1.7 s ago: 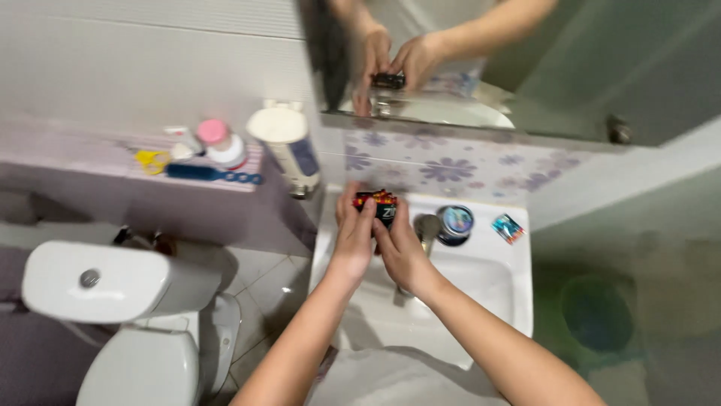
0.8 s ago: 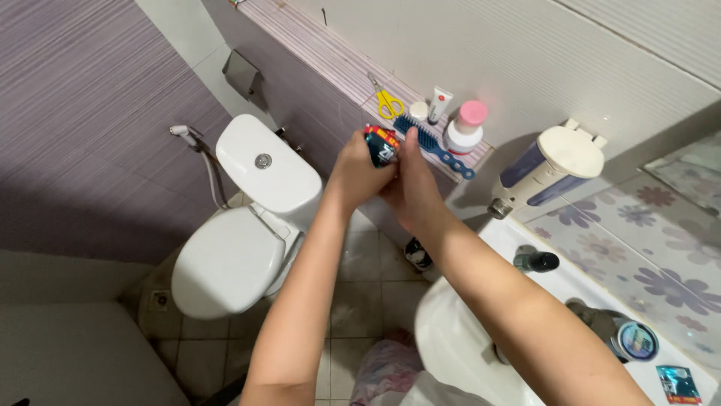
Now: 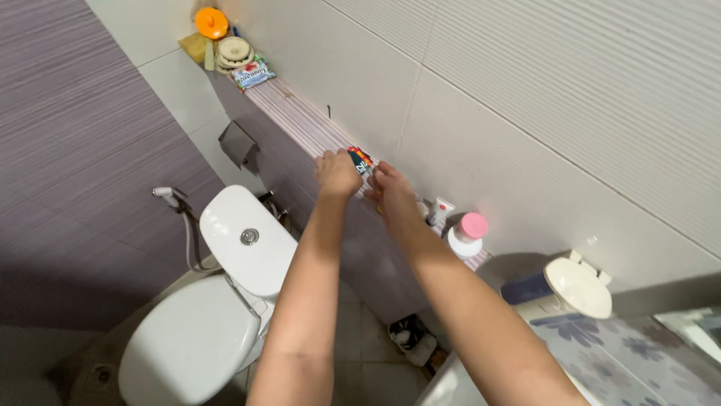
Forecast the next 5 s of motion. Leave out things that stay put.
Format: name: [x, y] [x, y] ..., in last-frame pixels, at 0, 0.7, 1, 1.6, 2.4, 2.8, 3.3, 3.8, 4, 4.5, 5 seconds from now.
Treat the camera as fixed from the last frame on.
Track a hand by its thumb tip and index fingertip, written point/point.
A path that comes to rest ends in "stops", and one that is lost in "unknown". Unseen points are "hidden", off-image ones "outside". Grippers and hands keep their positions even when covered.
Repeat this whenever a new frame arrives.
small bottle with pink cap: [472, 228] [472, 228] [472, 228] [472, 228] [472, 228] [472, 228] [472, 228] [474, 248] [473, 252] [475, 246] outside
white jar with red label: [464, 242] [464, 242] [464, 242] [464, 242] [464, 242] [464, 242] [464, 242] [463, 263] [465, 267] [469, 262] outside
left hand: [356, 178]/[344, 158] [358, 180]/[347, 168] [356, 179]/[340, 160] [340, 146]/[343, 153] [349, 161]/[352, 149] [340, 169]/[350, 152] [347, 171]/[340, 149] [466, 278]/[438, 231] [472, 272]/[439, 224] [470, 266]/[447, 219] outside/[424, 346]
right hand: [379, 172]/[377, 162] [371, 177]/[360, 168] [387, 176]/[377, 175] [374, 186]/[375, 176] [361, 200]/[354, 184] [362, 205]/[356, 179] [349, 230]/[359, 215] outside outside outside outside

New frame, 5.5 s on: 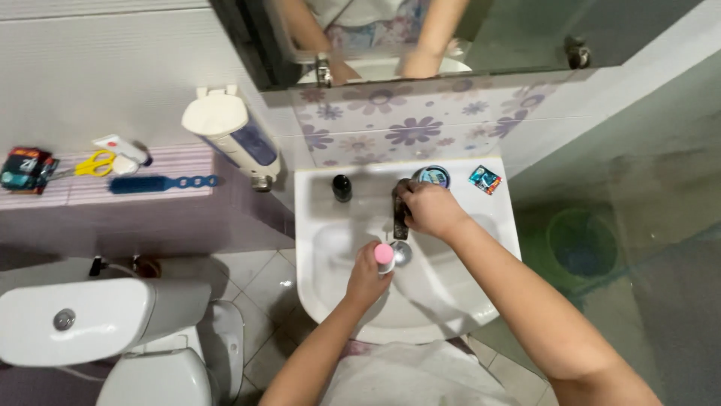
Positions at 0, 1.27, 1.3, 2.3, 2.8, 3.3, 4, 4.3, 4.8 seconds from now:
white jar with red label: [386, 266] [410, 259] [409, 258] [395, 253] [403, 249] [410, 243] [424, 252] [418, 255] [404, 249]
left hand: [391, 274]/[377, 243] [390, 233]/[398, 233] [394, 234]/[400, 233] [388, 245]/[385, 235] [406, 248]/[398, 235] [384, 238]/[394, 240] [387, 235]/[393, 237] [383, 237]/[387, 233] [376, 240]/[369, 237]
right hand: [407, 215]/[404, 192] [418, 242]/[404, 239] [419, 242]/[405, 240] [400, 242]/[394, 232] [410, 238]/[400, 229] [421, 233]/[408, 227] [432, 237]/[421, 238] [425, 234]/[416, 239] [412, 233]/[398, 238]

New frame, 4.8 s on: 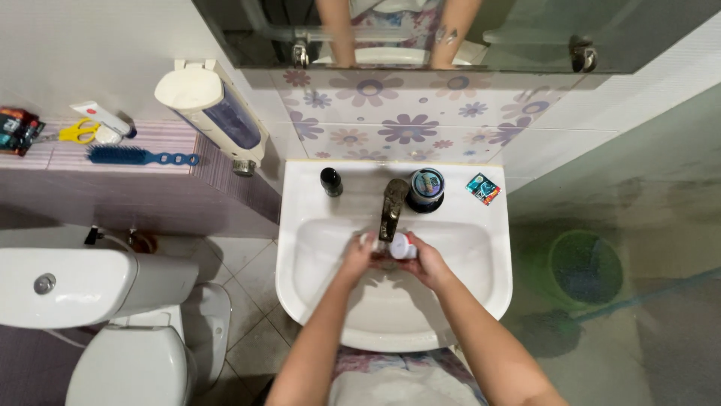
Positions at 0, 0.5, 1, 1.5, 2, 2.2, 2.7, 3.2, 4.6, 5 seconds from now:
small bottle with pink cap: [371, 242] [320, 261] [335, 255] [366, 253] [394, 251] [390, 252] [352, 254] [319, 245] [143, 118] [147, 113]
white jar with red label: [402, 247] [386, 245] [371, 243] [395, 255] [428, 252] [421, 247] [372, 249] hidden [180, 126] [165, 126]
left hand: [375, 235]/[368, 232] [324, 242]/[326, 244] [340, 240]/[339, 233] [382, 246]/[386, 242] [383, 228]/[402, 244] [387, 242]/[390, 227] [359, 266]/[353, 241] [333, 250]/[307, 226] [160, 122]/[126, 105] [166, 123]/[123, 107]
right hand: [412, 232]/[397, 235] [345, 243]/[347, 241] [373, 246]/[364, 232] [403, 240]/[392, 242] [432, 249]/[429, 239] [426, 243]/[421, 232] [377, 259]/[376, 240] [356, 260]/[354, 235] [173, 140]/[189, 107] [175, 155]/[179, 105]

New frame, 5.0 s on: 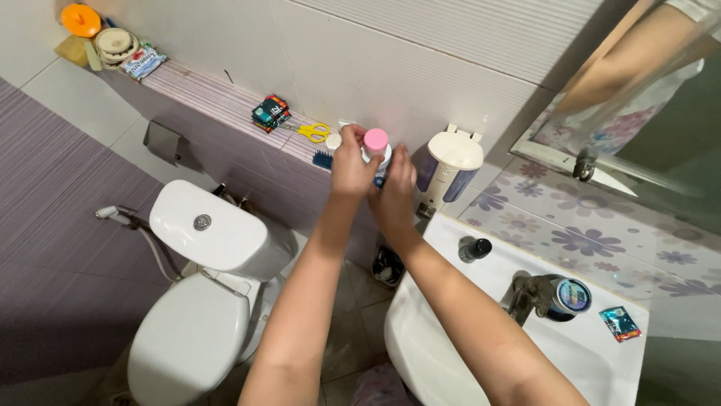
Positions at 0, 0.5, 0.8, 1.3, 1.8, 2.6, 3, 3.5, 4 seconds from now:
small white tube with dark cap: [347, 125] [346, 135] [345, 160] [477, 349] [482, 358] [468, 334] [496, 351] [471, 326] [451, 325]
left hand: [382, 154]/[362, 130] [347, 134]/[337, 105] [337, 159]/[326, 156] [477, 336]/[478, 333] [495, 336]/[498, 339] [473, 335]/[472, 330] [486, 331]/[489, 338] [481, 330]/[479, 325] [446, 327]/[446, 316]
right hand: [371, 180]/[402, 146] [365, 218]/[362, 193] [400, 292]/[393, 275] [496, 348]/[486, 338] [497, 340]/[476, 343] [497, 336]/[491, 331] [517, 362]/[509, 356] [487, 342]/[479, 336] [452, 338]/[461, 315]

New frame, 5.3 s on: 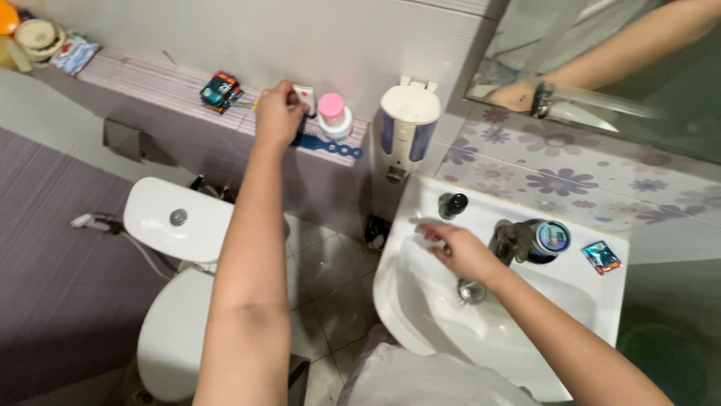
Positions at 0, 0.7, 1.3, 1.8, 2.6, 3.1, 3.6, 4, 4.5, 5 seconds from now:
dark green bottle with black cap: [453, 205] [439, 237] [484, 302] [508, 306] [466, 297] [456, 295] [436, 257] [279, 145] [243, 84] [251, 93]
left hand: [305, 106]/[293, 95] [365, 229]/[356, 207] [466, 282]/[475, 285] [500, 299]/[493, 294] [455, 311]/[455, 282] [465, 290]/[458, 282] [443, 276]/[437, 240] [297, 159]/[271, 124] [256, 92]/[229, 65] [258, 99]/[243, 80]
right hand: [432, 254]/[419, 225] [440, 251]/[444, 230] [503, 306]/[496, 299] [512, 304]/[518, 291] [479, 286]/[471, 283] [475, 304]/[472, 297] [430, 275]/[439, 252] [390, 258]/[392, 220] [417, 278]/[413, 256] [416, 274]/[412, 253]

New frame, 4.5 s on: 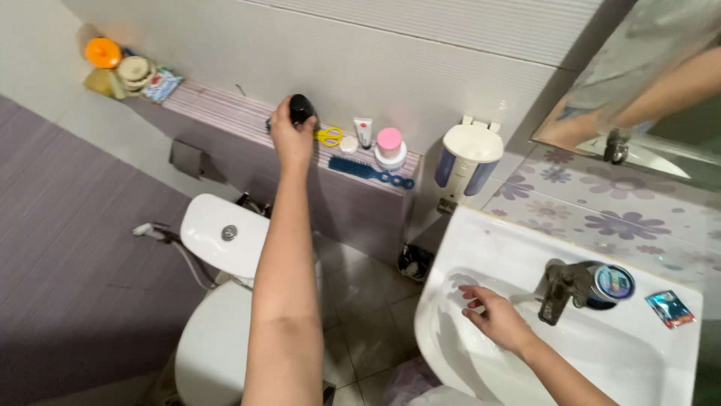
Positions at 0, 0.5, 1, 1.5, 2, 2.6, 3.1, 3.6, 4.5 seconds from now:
yellow-handled scissors: [326, 135] [326, 135] [326, 135] [324, 153] [305, 187] [427, 229] [603, 338] [603, 344] [604, 353]
single teal and orange sachet: [669, 308] [669, 308] [669, 308] [669, 308] [669, 308] [669, 308] [669, 308] [666, 304] [575, 359]
left hand: [313, 120]/[291, 96] [315, 126]/[301, 109] [303, 136]/[283, 118] [305, 171]/[316, 158] [323, 201]/[320, 192] [402, 242]/[407, 239] [586, 330]/[601, 327] [588, 340]/[578, 334] [582, 359]/[581, 353]
right hand: [465, 310]/[460, 287] [463, 306]/[458, 284] [460, 311]/[455, 289] [450, 314]/[445, 293] [444, 304]/[436, 287] [470, 280]/[461, 267] [574, 338]/[570, 328] [672, 318]/[689, 303] [591, 355]/[585, 347]

